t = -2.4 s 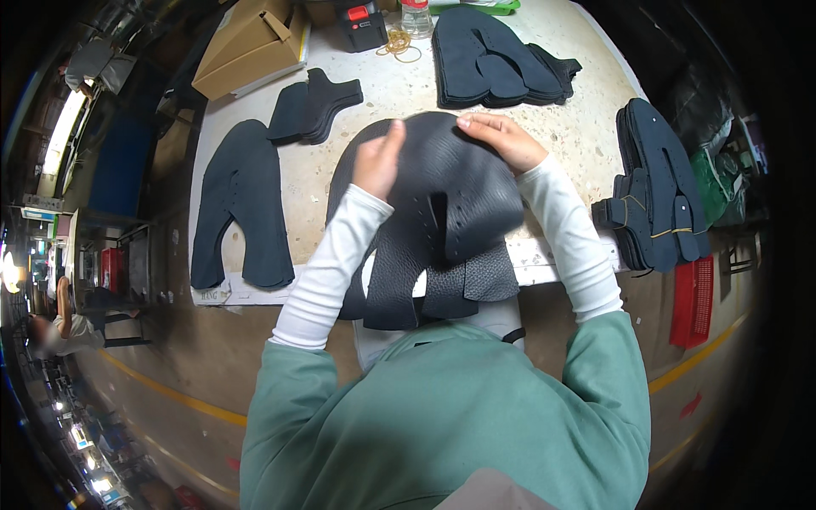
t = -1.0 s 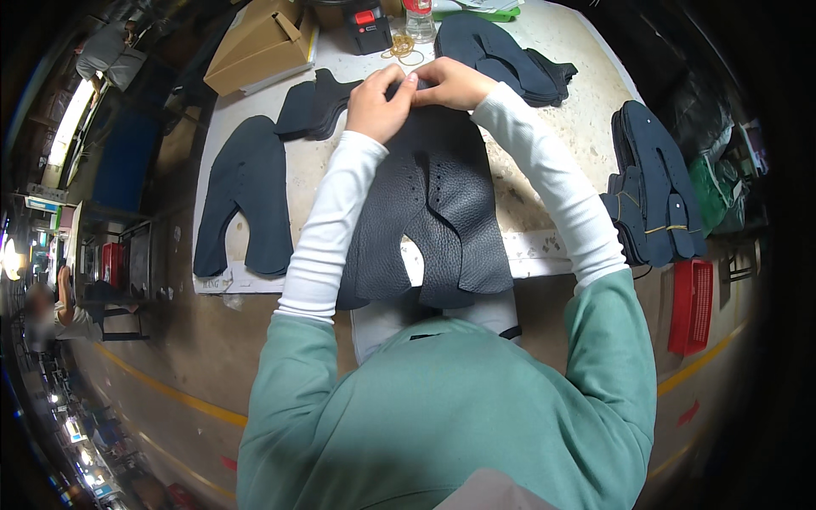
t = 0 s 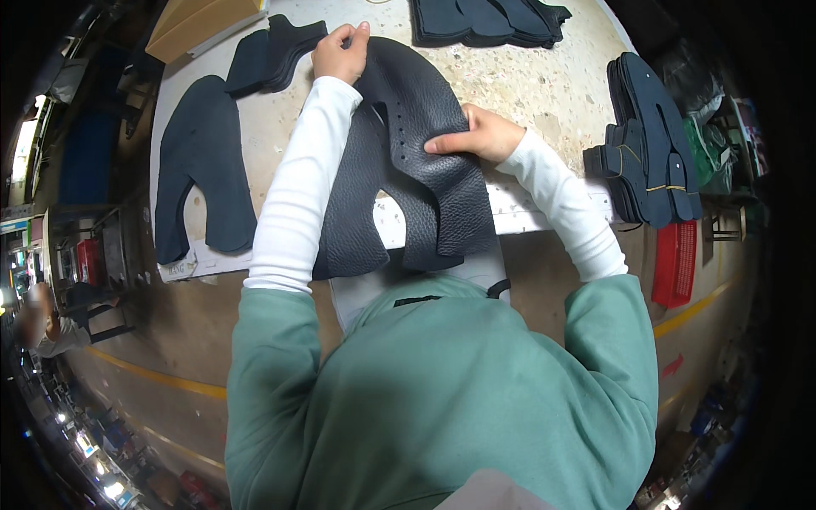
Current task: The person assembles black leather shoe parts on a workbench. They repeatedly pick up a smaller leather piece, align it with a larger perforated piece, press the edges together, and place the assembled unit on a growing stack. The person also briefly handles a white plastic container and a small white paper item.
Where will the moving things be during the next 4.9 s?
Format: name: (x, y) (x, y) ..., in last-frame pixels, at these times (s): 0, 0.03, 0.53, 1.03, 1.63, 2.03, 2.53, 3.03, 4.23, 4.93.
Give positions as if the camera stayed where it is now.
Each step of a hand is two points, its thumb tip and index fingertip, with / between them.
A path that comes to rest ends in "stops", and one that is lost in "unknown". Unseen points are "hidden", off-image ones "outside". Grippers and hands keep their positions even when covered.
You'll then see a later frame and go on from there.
black perforated leather shoe upper: (398, 140) (399, 142) (402, 141) (405, 139) (412, 142) (411, 149) (417, 146) (417, 145) (508, 217) (508, 217)
black perforated leather shoe upper: (414, 219) (414, 219) (414, 219) (414, 219) (414, 219) (414, 219) (414, 219) (414, 219) (289, 80) (426, 138)
left hand: (368, 26)/(358, 40) (369, 26)/(358, 39) (368, 26)/(358, 37) (378, 27)/(361, 40) (383, 61)/(394, 48) (400, 84)/(394, 74) (390, 178)/(388, 169) (382, 264)/(391, 255) (259, 20)/(249, 34) (394, 46)/(400, 47)
right hand: (427, 147)/(420, 142) (431, 155)/(424, 150) (461, 232)/(485, 235) (517, 298)/(508, 307) (397, 16)/(381, 17) (389, 48)/(395, 50) (397, 41)/(411, 47) (401, 39)/(413, 42) (468, 48)/(462, 45) (461, 50)/(453, 53)

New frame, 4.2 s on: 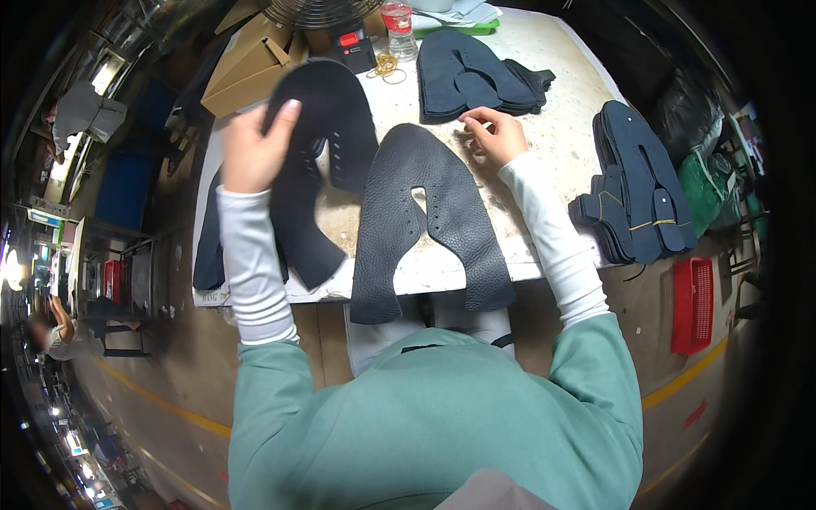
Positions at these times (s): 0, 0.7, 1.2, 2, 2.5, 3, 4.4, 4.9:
black perforated leather shoe upper: (319, 153) (428, 203) (429, 211) (427, 216) (428, 213) (417, 211) (404, 217) (388, 219)
left hand: (298, 102)/(290, 111) (397, 127)/(404, 127) (393, 130)/(414, 141) (386, 138)/(409, 155) (386, 152)/(402, 165) (363, 145)/(390, 163) (369, 118)/(360, 138) (345, 112)/(339, 132)
right hand: (466, 122)/(462, 119) (460, 124)/(454, 128) (442, 128)/(424, 129) (447, 128)/(421, 154) (450, 121)/(428, 139) (434, 144)/(417, 172) (375, 149)/(383, 156) (392, 209)/(429, 187)

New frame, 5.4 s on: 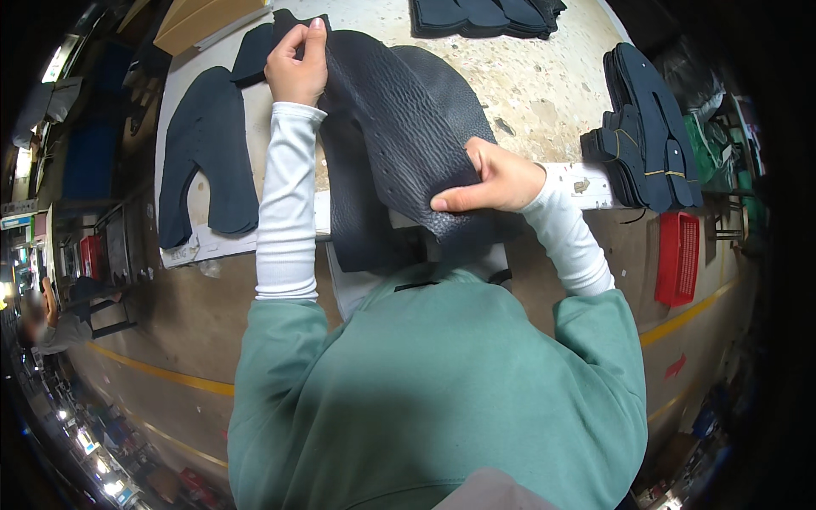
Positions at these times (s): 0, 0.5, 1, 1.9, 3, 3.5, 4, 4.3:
black perforated leather shoe upper: (389, 143) (397, 149) (413, 136) (426, 142) (429, 135) (430, 136) (438, 129) (445, 128)
left hand: (321, 24)/(315, 47) (325, 25)/(320, 45) (400, 32)/(403, 51) (419, 93)/(410, 84) (396, 262)/(395, 265) (346, 265)/(354, 265) (403, 125)/(364, 83) (397, 142)/(400, 127)
right hand: (437, 212)/(483, 176) (489, 284)/(516, 276) (544, 213)/(527, 215) (412, 40)/(418, 46) (413, 37)/(426, 40) (413, 49)/(414, 40) (474, 72)/(470, 66) (474, 65)/(473, 68)

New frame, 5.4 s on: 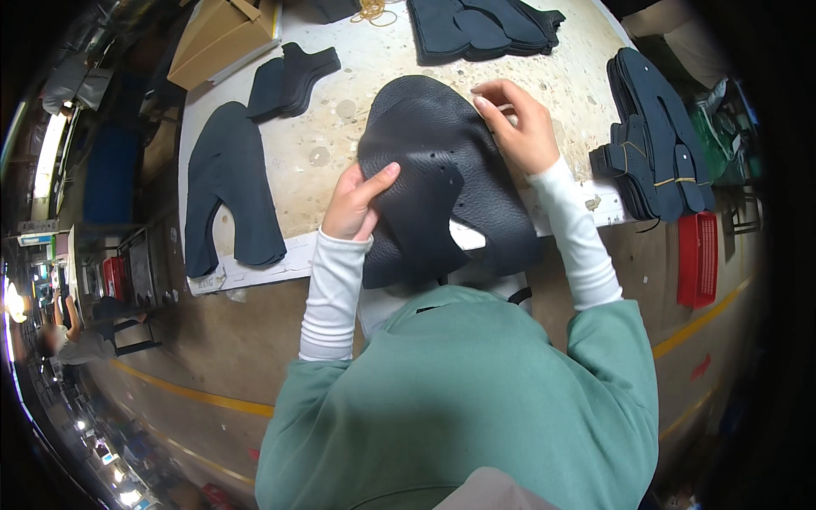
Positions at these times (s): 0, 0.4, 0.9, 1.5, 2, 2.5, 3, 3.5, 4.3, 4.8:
black perforated leather shoe upper: (436, 181) (420, 191) (419, 195) (417, 194) (401, 196) (401, 199) (399, 146) (402, 148) (403, 148) (402, 155)
left hand: (393, 165)/(399, 150) (343, 173)/(389, 154) (345, 192)/(398, 175) (341, 188)/(381, 175) (314, 169)/(346, 152) (314, 169)/(344, 155) (294, 165)/(345, 133) (330, 177)/(375, 137) (335, 186)/(365, 150) (325, 196)/(362, 159)
right hand: (475, 96)/(472, 98) (458, 158)/(438, 151) (484, 153)/(504, 181) (464, 152)/(483, 175) (467, 174)/(436, 216) (465, 174)/(437, 220) (497, 110)/(494, 101) (482, 112)/(442, 113) (494, 100)/(482, 97) (528, 89)/(516, 85)

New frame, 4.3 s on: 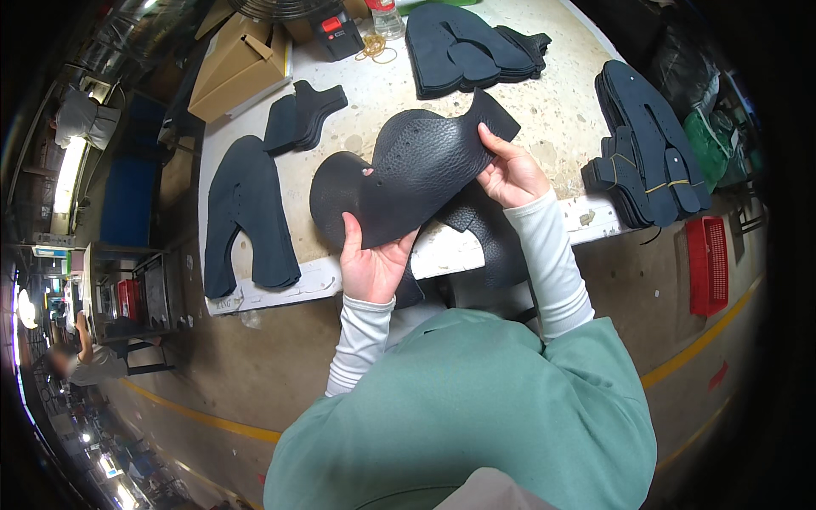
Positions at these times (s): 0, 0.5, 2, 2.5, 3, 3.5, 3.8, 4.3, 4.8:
black perforated leather shoe upper: (469, 204) (469, 204) (469, 204) (469, 204) (469, 204) (469, 204) (469, 204) (469, 204) (481, 175)
black perforated leather shoe upper: (405, 178) (405, 185) (411, 182) (413, 178) (386, 157) (447, 192) (470, 190) (473, 195) (457, 187)
left hand: (344, 214)/(371, 181) (336, 223)/(368, 189) (348, 217)/(388, 193) (347, 207)/(386, 185) (334, 120)/(363, 96) (394, 116)/(404, 117) (370, 129)/(375, 119) (361, 233)/(347, 204) (481, 251)/(485, 211)
right hand: (486, 128)/(475, 126) (518, 114)/(507, 111) (490, 146)/(465, 140) (496, 147)/(473, 139) (544, 111)/(536, 69) (475, 136)/(472, 124) (493, 136)/(491, 127) (528, 157)/(519, 126) (497, 178)/(483, 159)

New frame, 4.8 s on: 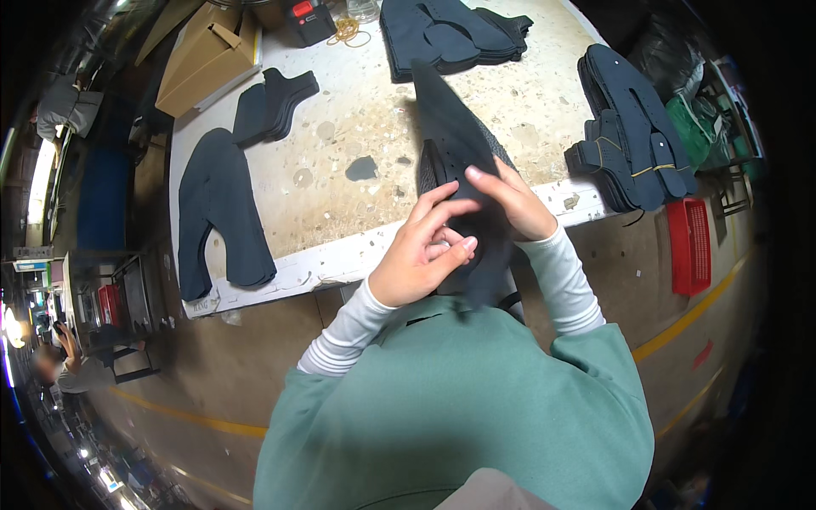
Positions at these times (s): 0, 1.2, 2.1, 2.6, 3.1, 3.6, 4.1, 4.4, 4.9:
black perforated leather shoe upper: (462, 159) (395, 154) (387, 152) (373, 141) (115, 164) (213, 202) (217, 205) (219, 208) (207, 209)
black perforated leather shoe upper: (436, 172) (452, 157) (393, 155) (380, 143) (115, 172) hidden hidden hidden hidden
left hand: (464, 239)/(466, 197) (351, 202)/(338, 177) (351, 90)/(340, 82) (323, 76)/(313, 69) unknown
right hand: (479, 163)/(463, 142) (479, 159)/(471, 129) (463, 161)/(456, 138) (480, 155)/(472, 139) (479, 157)/(470, 142) (478, 159)/(468, 147) (467, 165)/(458, 153) (456, 174)/(446, 154) (456, 176)/(446, 156)

